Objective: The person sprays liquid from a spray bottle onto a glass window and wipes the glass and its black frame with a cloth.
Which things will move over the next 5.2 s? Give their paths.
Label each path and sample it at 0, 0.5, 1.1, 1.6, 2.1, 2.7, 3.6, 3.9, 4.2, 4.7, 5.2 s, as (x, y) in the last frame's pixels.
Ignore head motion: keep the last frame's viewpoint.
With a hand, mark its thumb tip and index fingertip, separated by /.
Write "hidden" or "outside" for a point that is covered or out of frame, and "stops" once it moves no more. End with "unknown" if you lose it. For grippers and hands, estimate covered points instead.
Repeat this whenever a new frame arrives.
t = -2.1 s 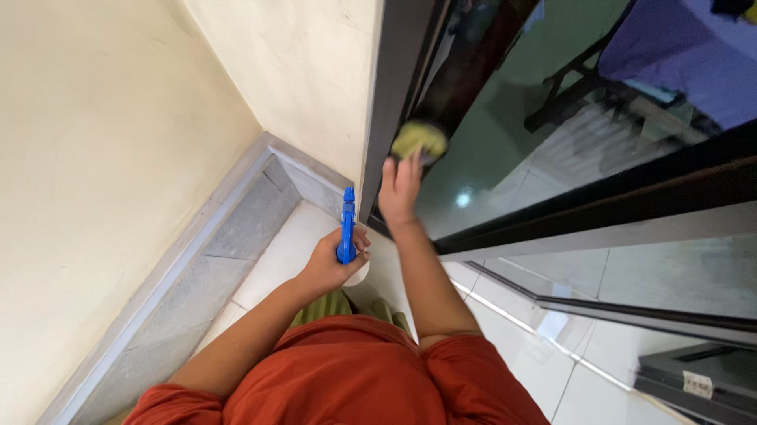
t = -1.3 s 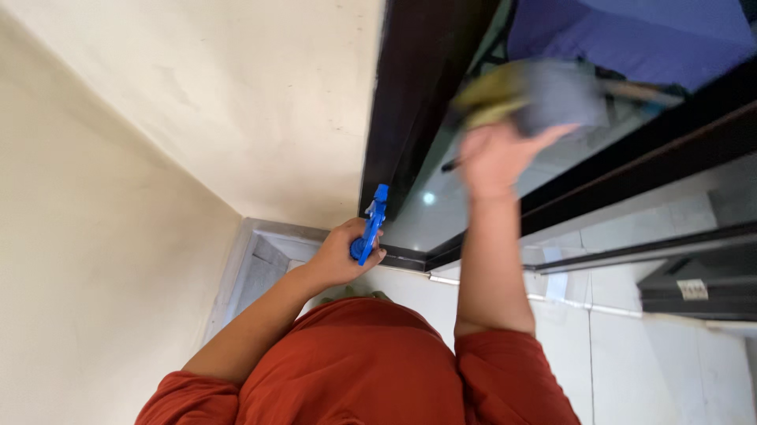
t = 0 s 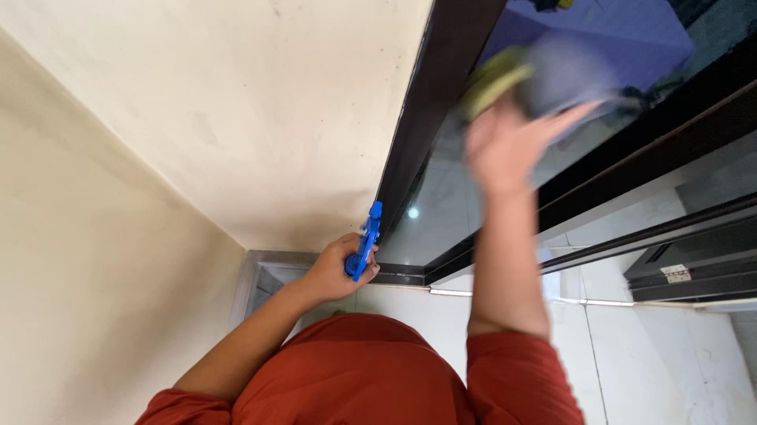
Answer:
spray bottle with blue trigger head: (362, 253) (362, 249) (382, 250) (403, 262) (421, 278) (419, 272) (412, 239) (407, 243) (407, 243) (419, 255) (436, 248)
yellow and grey cloth: (538, 80) (451, 197) (514, 195) (623, 108) (439, 174) (467, 186) (478, 139) outside (535, 82) (695, 41) outside
left hand: (375, 269)/(365, 264) (377, 266)/(366, 262) (399, 266)/(388, 263) (421, 275)/(412, 272) (438, 288)/(429, 286) (437, 283)/(426, 281) (431, 251)/(420, 246) (430, 255)/(418, 252) (431, 254)/(419, 252) (442, 266)/(430, 264) (458, 262)/(446, 261)
right hand: (490, 117)/(503, 96) (430, 202)/(446, 190) (485, 197)/(512, 192) (542, 128)/(571, 106) (420, 196)/(428, 194) (443, 193)/(453, 174) (436, 160)/(442, 145) (652, 28)/(701, 0) (485, 98)/(504, 64) (601, 52)/(622, 41) outside

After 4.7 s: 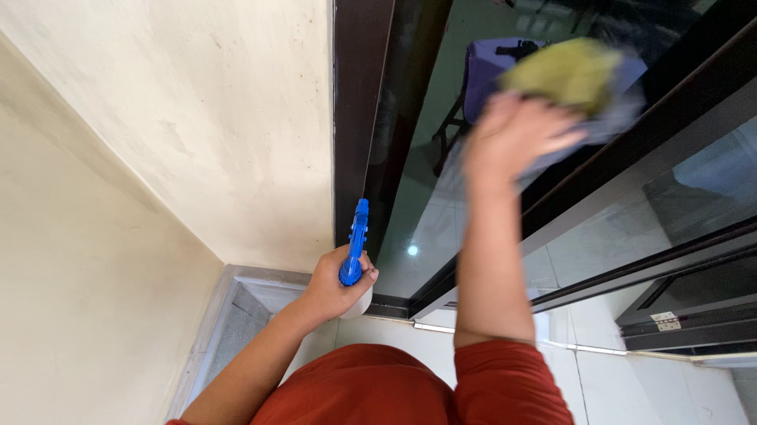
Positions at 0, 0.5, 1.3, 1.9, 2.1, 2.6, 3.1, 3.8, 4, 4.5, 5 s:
spray bottle with blue trigger head: (354, 262) (369, 256) (358, 265) (353, 281) (354, 282) (340, 289) (322, 288) (331, 278) (334, 277) (358, 279) (383, 283)
yellow and grey cloth: (576, 85) (752, 4) (613, 108) (582, 111) (470, 156) (531, 124) (425, 229) (418, 227) (510, 197) (468, 233) (578, 121)
left hand: (374, 274)/(362, 270) (389, 271)/(378, 268) (379, 277)/(368, 275) (374, 290)/(362, 288) (374, 292)/(363, 289) (362, 299)/(350, 296) (343, 298)/(331, 296) (350, 292)/(339, 288) (352, 291)/(341, 288) (376, 291)/(365, 288) (401, 295)/(390, 292)
right hand: (504, 92)/(524, 85) outside (528, 117)/(576, 106) (502, 124)/(521, 120) (427, 170)/(439, 165) (470, 136)/(486, 122) (410, 241)/(414, 236) (406, 240)/(412, 235) (471, 195)/(496, 185) (444, 233)/(459, 221) (510, 139)/(550, 122)

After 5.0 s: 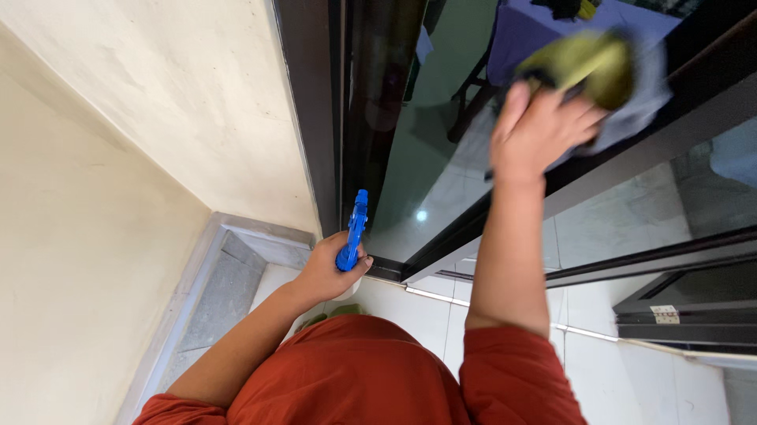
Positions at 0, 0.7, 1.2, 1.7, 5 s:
spray bottle with blue trigger head: (351, 247) (343, 248) (313, 240) (289, 215) (315, 192)
yellow and grey cloth: (594, 83) (578, 73) (411, 83) (385, 164) hidden
left hand: (369, 261)/(357, 256) (362, 261)/(351, 256) (333, 254)/(322, 250) (309, 228)/(297, 224) (342, 204)/(326, 201)
right hand: (511, 99)/(562, 81) (490, 93)/(513, 86) (374, 112)/(393, 109) (360, 177)/(366, 154) unknown

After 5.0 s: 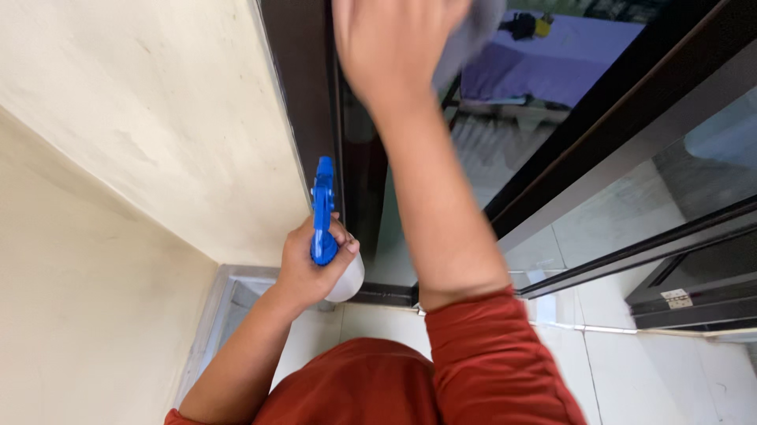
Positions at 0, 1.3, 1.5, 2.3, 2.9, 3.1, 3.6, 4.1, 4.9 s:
spray bottle with blue trigger head: (328, 236) (347, 269) (349, 270) (332, 266) (314, 259) (301, 258) (314, 265) (341, 272) (350, 287)
yellow and grey cloth: hidden (566, 106) (487, 176) (445, 208) (414, 137) (390, 224) (515, 162) (536, 119) (428, 113)
left hand: (355, 243)/(339, 243) (370, 276)/(357, 277) (371, 276)/(359, 277) (356, 270)/(343, 271) (338, 266)/(324, 266) (325, 266)/(310, 265) (336, 273)/(323, 271) (364, 280)/(350, 279) (374, 292)/(362, 292)

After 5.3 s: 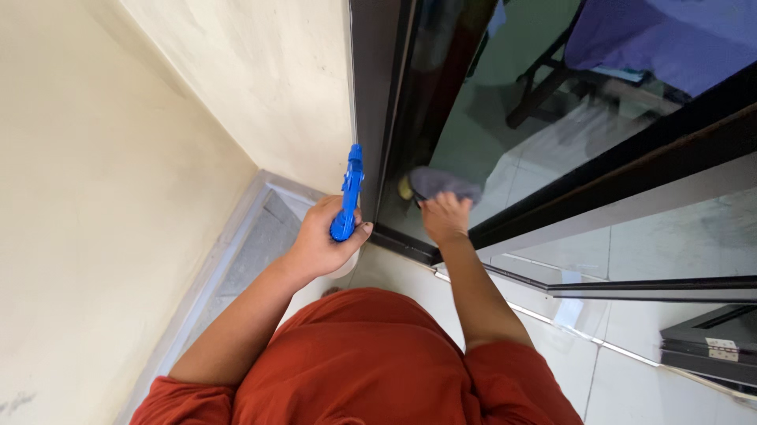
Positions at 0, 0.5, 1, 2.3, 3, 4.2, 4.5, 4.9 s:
spray bottle with blue trigger head: (345, 216) (354, 207) (340, 196) (296, 194) (435, 242) (512, 297) (545, 289) (528, 257)
yellow and grey cloth: (440, 185) (620, 142) (633, 140) (495, 215) (450, 279) (579, 253) outside (566, 235)
left hand: (367, 228)/(354, 223) (372, 223)/(359, 217) (356, 215)/(344, 208) (312, 211)/(299, 205) (454, 261)/(441, 256) (535, 310)/(521, 308) (568, 310)/(552, 303) (547, 278)/(532, 269)
right hand: (420, 203)/(429, 200) (543, 130)/(585, 129) (562, 133)/(599, 130) (490, 193)/(503, 193) (477, 265)/(460, 247) (589, 262)/(595, 243) outside (560, 243)/(571, 229)

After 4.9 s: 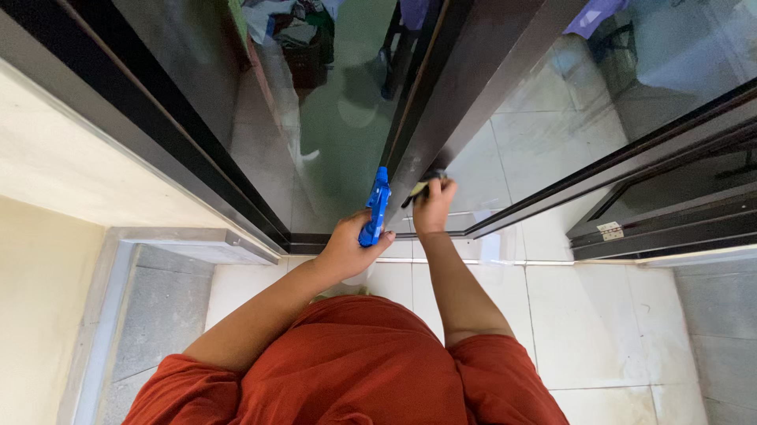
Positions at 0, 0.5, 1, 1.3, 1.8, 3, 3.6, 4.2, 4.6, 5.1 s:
spray bottle with blue trigger head: (371, 223) (398, 212) (476, 220) (504, 215) (499, 191) (487, 176) (487, 177) (480, 180) (483, 216) (513, 258)
yellow and grey cloth: (426, 187) (502, 112) (548, 111) (516, 175) (540, 175) (605, 110) (523, 154) (507, 188) (513, 227) (529, 249)
left hand: (393, 237)/(379, 233) (421, 219)/(409, 220) (489, 234)/(473, 220) (511, 228)/(503, 212) (498, 205)/(492, 192) (479, 189)/(460, 174) (477, 189)/(458, 175) (470, 194)/(453, 175) (484, 229)/(476, 221) (528, 268)/(511, 262)
right hand: (424, 195)/(427, 179) (485, 144)/(509, 116) (505, 121)/(547, 107) (519, 163)/(541, 156) (550, 158)/(584, 150) (570, 104)/(586, 104) (517, 152)/(547, 138) (523, 184)/(530, 175) (526, 227)/(529, 221) (544, 264)/(561, 243)

